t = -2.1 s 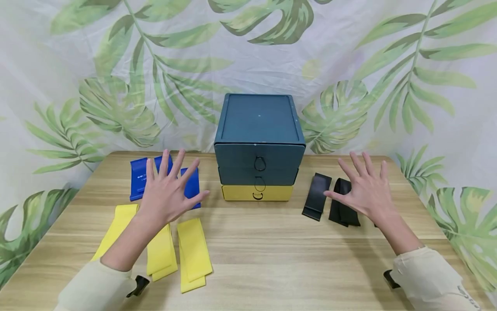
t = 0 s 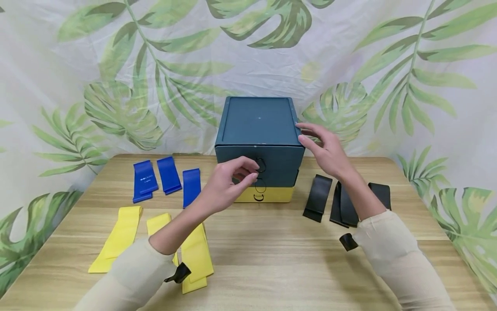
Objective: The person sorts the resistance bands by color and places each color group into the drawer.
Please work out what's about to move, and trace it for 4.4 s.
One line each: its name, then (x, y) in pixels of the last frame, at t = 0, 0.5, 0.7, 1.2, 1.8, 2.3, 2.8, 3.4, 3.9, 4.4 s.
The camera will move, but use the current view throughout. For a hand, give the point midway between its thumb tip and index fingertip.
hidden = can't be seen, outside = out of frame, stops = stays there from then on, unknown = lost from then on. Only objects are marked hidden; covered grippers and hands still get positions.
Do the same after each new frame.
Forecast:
teal drawer with loop pull: (260, 159) (260, 159) (260, 159) (260, 159) (260, 160) (261, 166) (261, 167) (261, 171) (261, 174) (262, 177)
left hand: (249, 173) (250, 174) (250, 174) (251, 173) (253, 178) (252, 186) (253, 189) (253, 196) (253, 201) (252, 205)
right hand: (289, 131) (286, 126) (284, 125) stops

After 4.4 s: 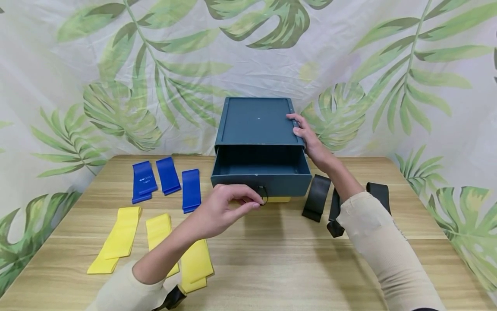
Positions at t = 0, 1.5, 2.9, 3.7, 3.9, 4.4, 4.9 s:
blue resistance band: (191, 190) (191, 190) (192, 191) (193, 186) (197, 181) (197, 172) (199, 168)
left hand: (251, 205) (184, 171) (183, 169) (182, 167) (185, 163) (185, 154) (186, 148)

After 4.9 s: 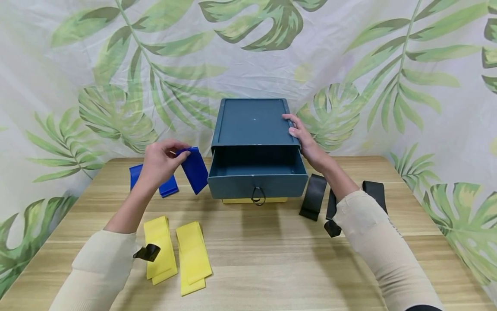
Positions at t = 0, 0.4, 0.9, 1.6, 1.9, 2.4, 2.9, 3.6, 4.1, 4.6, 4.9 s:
blue resistance band: (195, 169) (196, 165) (198, 160) (196, 144) (192, 133) (219, 130) (262, 130) (281, 137) (276, 153) (254, 165) (253, 166)
left hand: (182, 150) (183, 146) (185, 142) (182, 123) (180, 113) (204, 102) (251, 103) (278, 104) (270, 137) (243, 157) (240, 159)

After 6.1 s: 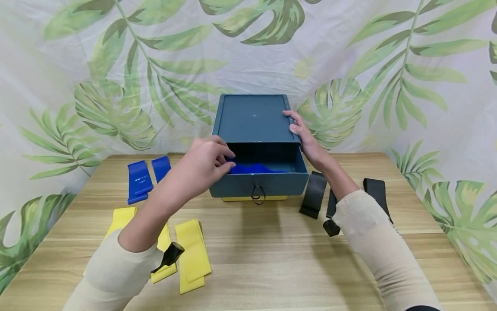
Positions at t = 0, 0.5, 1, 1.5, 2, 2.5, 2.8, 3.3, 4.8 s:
blue resistance band: (162, 168) (162, 168) (162, 168) (162, 168) (175, 170) (176, 169) (174, 166) (182, 163) (194, 143)
left hand: (225, 162) (181, 136) (164, 153) (159, 159) (156, 162) (153, 160) (152, 158) (153, 156) (168, 138)

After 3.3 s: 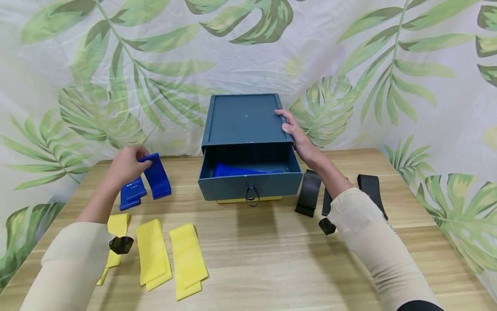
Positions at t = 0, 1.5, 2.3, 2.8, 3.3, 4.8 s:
blue resistance band: (157, 175) (169, 154) (172, 140) (200, 124) (252, 135) (242, 167)
left hand: (143, 160) (157, 142) (158, 116) (183, 99) (246, 115) (222, 165)

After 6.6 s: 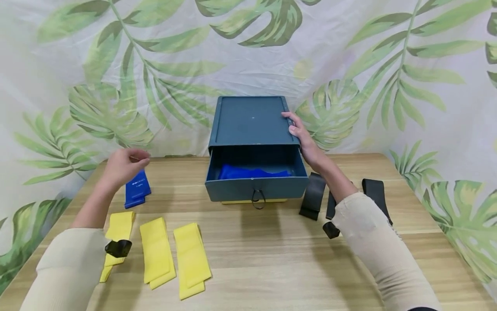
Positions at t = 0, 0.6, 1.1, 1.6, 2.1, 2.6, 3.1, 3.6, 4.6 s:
blue resistance band with white print: (137, 188) (139, 185) (140, 184) (140, 182) (143, 175) (149, 174) (155, 169) (168, 166) (186, 159)
left hand: (144, 158) (126, 174) (130, 170) (127, 163) (126, 156) (132, 156) (136, 153) (151, 149) (162, 140)

